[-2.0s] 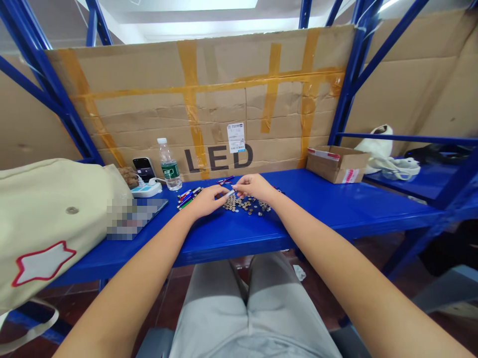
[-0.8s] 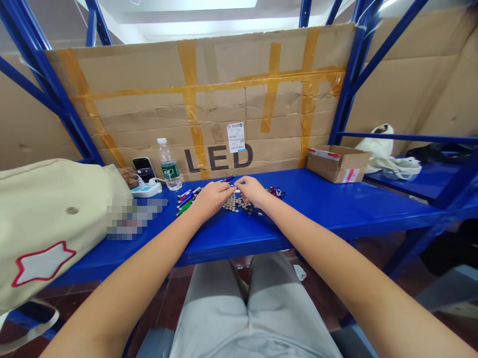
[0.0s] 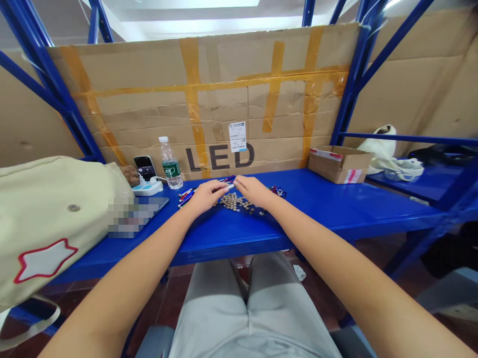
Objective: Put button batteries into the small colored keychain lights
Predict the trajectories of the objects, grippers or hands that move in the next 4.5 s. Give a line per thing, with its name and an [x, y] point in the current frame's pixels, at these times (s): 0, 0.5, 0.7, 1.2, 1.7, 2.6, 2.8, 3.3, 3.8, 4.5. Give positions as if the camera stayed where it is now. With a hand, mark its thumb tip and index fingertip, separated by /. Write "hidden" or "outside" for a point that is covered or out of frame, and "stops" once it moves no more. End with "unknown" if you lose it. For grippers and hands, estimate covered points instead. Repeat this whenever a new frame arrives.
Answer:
silver keychain light: [229, 187] [230, 184] [229, 186] [229, 183] [223, 182] [221, 179] [228, 183] [224, 189] [226, 187] [226, 180]
white keychain loop: hidden hidden hidden hidden hidden [257, 181] [235, 184] [232, 188] [233, 186] [233, 180]
left hand: [229, 189]/[231, 187] [228, 187]/[232, 184] [229, 187]/[230, 185] [232, 186]/[234, 183] [224, 183]/[224, 182] [224, 182]/[225, 178] [230, 188]/[230, 181] [228, 188]/[221, 196] [228, 190]/[227, 196] [226, 182]/[223, 184]
right hand: [234, 182]/[236, 190] [236, 179]/[237, 188] [233, 180]/[235, 186] [236, 175]/[237, 186] [277, 193]/[280, 196] [263, 183]/[260, 177] [238, 188]/[236, 182] [232, 193]/[234, 191] [235, 190]/[239, 187] [237, 185]/[240, 184]

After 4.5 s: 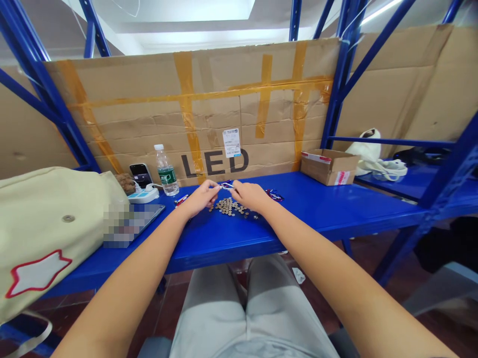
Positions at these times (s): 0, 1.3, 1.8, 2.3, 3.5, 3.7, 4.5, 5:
left hand: [221, 188]/[218, 190] [215, 187]/[212, 187] [223, 202]/[223, 198] [225, 205]/[226, 202] [221, 199]/[223, 196] [222, 199]/[223, 196] [221, 201]/[222, 199] [222, 203]/[223, 201]
right hand: [232, 190]/[234, 189] [244, 203]/[241, 203] [249, 209]/[245, 209] [237, 198]/[235, 197] [233, 199]/[227, 197] [232, 198]/[225, 195] [243, 203]/[239, 203] [242, 203]/[239, 203]

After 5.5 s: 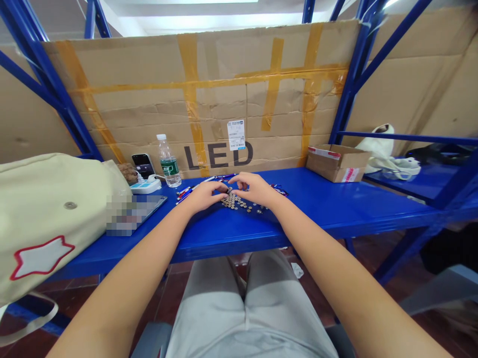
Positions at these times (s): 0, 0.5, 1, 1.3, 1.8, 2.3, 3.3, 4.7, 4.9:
right hand: [234, 190]/[230, 186] [239, 190]/[232, 188] [255, 204]/[254, 203] [256, 204]/[257, 204] [257, 205]/[253, 204] [246, 194]/[246, 195] [241, 197]/[238, 198] [236, 191]/[235, 193] [235, 190]/[235, 192]

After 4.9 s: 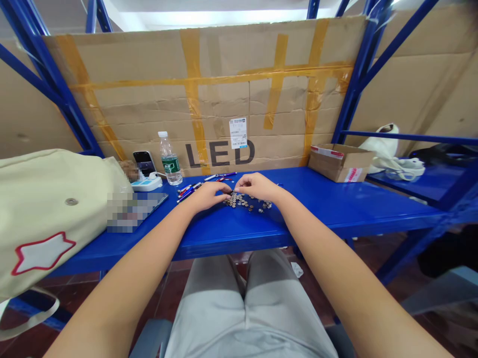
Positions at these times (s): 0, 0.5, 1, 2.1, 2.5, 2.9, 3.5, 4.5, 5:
black keychain light: [228, 194] [226, 192] [226, 192] [226, 191] [227, 191] [230, 190] [231, 196] [231, 185] [233, 186]
right hand: [237, 189]/[237, 191] [249, 195]/[246, 196] [250, 204]/[245, 204] [259, 206]/[258, 204] [248, 191]/[246, 188] [236, 190]/[234, 181] [239, 202]/[232, 191] [238, 181]/[242, 185] [239, 183]/[242, 187]

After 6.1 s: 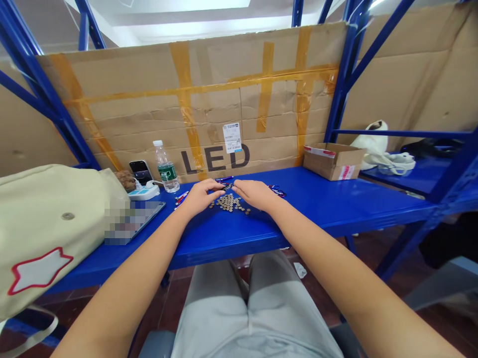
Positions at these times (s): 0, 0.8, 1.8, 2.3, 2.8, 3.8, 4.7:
dark keychain loop: hidden [279, 185] [278, 175] [227, 185] [230, 186] [232, 184] hidden
left hand: [226, 191]/[226, 188] [220, 192]/[220, 189] [223, 194]/[223, 192] [221, 179]/[221, 187] [226, 182]/[222, 192] [229, 187]/[226, 195] [222, 175]/[221, 170]
right hand: [233, 187]/[237, 192] [281, 188]/[279, 188] [280, 178]/[279, 180] [232, 188]/[229, 185] [229, 193]/[233, 188] [234, 184]/[239, 184] [251, 175]/[253, 177]

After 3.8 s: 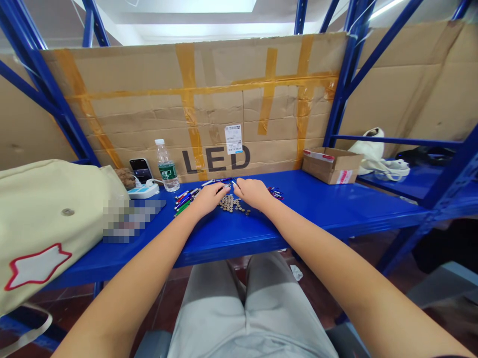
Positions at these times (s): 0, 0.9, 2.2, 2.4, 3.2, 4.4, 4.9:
left hand: [230, 188]/[227, 195] [223, 175]/[221, 171] [229, 200]/[229, 199] [232, 199]/[231, 197] [230, 193]/[230, 190] [229, 192]/[230, 189] [226, 200]/[228, 204]
right hand: [235, 185]/[239, 185] [252, 177]/[253, 179] [248, 207]/[246, 207] [239, 197]/[239, 196] [241, 195]/[239, 191] [247, 206]/[243, 203] [250, 208]/[246, 207]

